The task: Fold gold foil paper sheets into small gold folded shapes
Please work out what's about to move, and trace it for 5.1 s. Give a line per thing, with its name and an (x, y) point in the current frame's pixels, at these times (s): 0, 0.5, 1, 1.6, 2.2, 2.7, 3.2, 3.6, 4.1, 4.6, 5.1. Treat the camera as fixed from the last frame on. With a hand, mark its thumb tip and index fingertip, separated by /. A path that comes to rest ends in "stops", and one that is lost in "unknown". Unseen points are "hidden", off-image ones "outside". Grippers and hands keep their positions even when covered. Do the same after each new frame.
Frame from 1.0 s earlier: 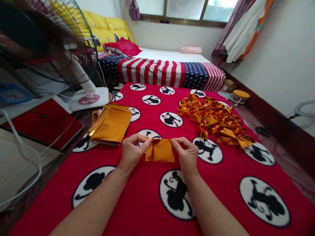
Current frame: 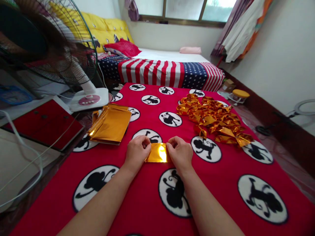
gold foil paper sheet: (157, 153) (158, 152) (158, 153) (158, 153) (158, 153) (155, 153) (164, 151) (155, 153) (154, 149) (158, 152) (158, 152)
left hand: (148, 144)/(150, 145) (151, 144)/(152, 146) (156, 145)/(152, 146) (157, 145)/(151, 146) (153, 145)/(151, 145) (153, 144)/(151, 145) (151, 146)/(149, 144) (152, 144)/(151, 145) (180, 162)/(177, 139) (159, 153)/(153, 137) (152, 148)/(152, 136)
right hand: (170, 143)/(169, 144) (169, 144)/(166, 145) (165, 145)/(166, 145) (166, 145)/(167, 146) (170, 146)/(166, 145) (160, 142)/(168, 143) (129, 154)/(145, 132) (152, 159)/(158, 138) (161, 163)/(160, 141) (156, 163)/(162, 139) (160, 153)/(163, 138)

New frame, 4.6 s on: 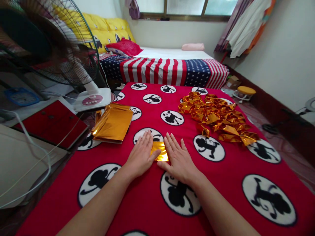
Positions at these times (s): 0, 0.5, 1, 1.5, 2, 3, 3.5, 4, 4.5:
gold foil paper sheet: (159, 151) (159, 151) (161, 149) (160, 151) (162, 149) (163, 141) (164, 136) (158, 138) (161, 138)
left hand: (161, 152)/(154, 136) (154, 147)/(154, 135) (156, 153)/(161, 141) (155, 147)/(156, 139) (154, 138)/(155, 141) (154, 139)/(154, 142) (152, 134)/(155, 138) (156, 136)/(157, 140) (153, 135)/(151, 138)
right hand: (157, 161)/(164, 138) (162, 152)/(164, 137) (162, 153)/(164, 137) (168, 146)/(169, 142) (171, 140)/(170, 145) (175, 143)/(171, 143) (177, 141)/(172, 141) (169, 147)/(161, 146) (171, 144)/(168, 143)

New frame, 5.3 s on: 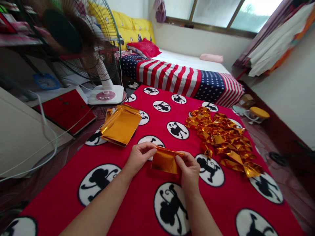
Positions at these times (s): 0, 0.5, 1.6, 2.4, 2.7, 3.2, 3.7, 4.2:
gold foil paper sheet: (165, 161) (165, 160) (164, 162) (162, 166) (159, 167) (159, 167) (160, 168) (164, 166)
left hand: (157, 150)/(157, 150) (158, 152)/(157, 153) (157, 151)/(155, 155) (154, 153)/(153, 150) (152, 156)/(157, 156) (153, 155)/(158, 157) (159, 155)/(156, 154) (162, 156)/(162, 158)
right hand: (177, 157)/(177, 155) (176, 156)/(175, 158) (174, 156)/(173, 159) (172, 157)/(170, 160) (170, 158)/(169, 161) (170, 158)/(170, 161) (170, 158)/(169, 161) (175, 157)/(174, 160)

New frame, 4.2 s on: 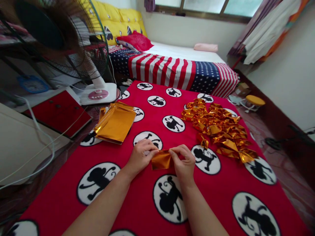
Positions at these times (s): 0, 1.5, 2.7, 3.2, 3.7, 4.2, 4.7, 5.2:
left hand: (158, 150)/(158, 153) (161, 156)/(160, 155) (161, 157)/(163, 159) (162, 156)/(161, 159) (160, 155)/(158, 157) (156, 152)/(155, 153) (153, 148)/(153, 148) (153, 147)/(154, 144)
right hand: (171, 150)/(170, 153) (168, 156)/(165, 156) (164, 157)/(165, 160) (166, 156)/(166, 158) (166, 156)/(167, 157) (173, 153)/(173, 154) (172, 152)/(174, 153) (174, 149)/(174, 147)

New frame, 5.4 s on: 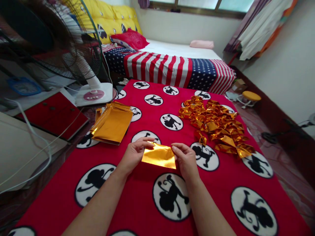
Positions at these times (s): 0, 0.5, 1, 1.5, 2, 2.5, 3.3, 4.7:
gold foil paper sheet: (159, 156) (161, 149) (166, 141) (161, 144) (160, 155) (165, 149) (160, 156) (160, 151)
left hand: (154, 150)/(154, 147) (154, 147)/(154, 148) (150, 142)/(145, 131) (148, 140)/(148, 133) (152, 149)/(158, 149) (146, 145)/(152, 134) (151, 160)/(160, 155) (150, 153)/(147, 156)
right hand: (173, 147)/(173, 145) (176, 145)/(172, 150) (169, 148)/(170, 147) (157, 157)/(157, 149) (173, 145)/(172, 142) (176, 144)/(181, 143) (177, 160)/(168, 154) (171, 154)/(173, 160)

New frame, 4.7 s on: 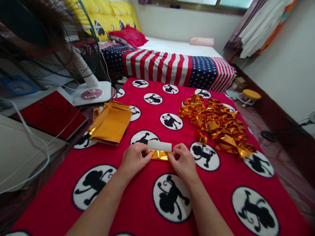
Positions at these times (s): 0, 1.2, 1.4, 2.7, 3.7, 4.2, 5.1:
gold foil paper sheet: (159, 151) (159, 151) (159, 151) (159, 151) (158, 141) stops
left hand: (149, 153)/(147, 157) (149, 150)/(145, 156) (149, 150)/(145, 155) (150, 152)/(146, 149) (149, 138)/(148, 132) (149, 135)/(151, 136) (150, 137)/(154, 138)
right hand: (171, 154)/(172, 160) (173, 155)/(173, 160) (173, 155)/(174, 161) (171, 155)/(172, 152) unknown

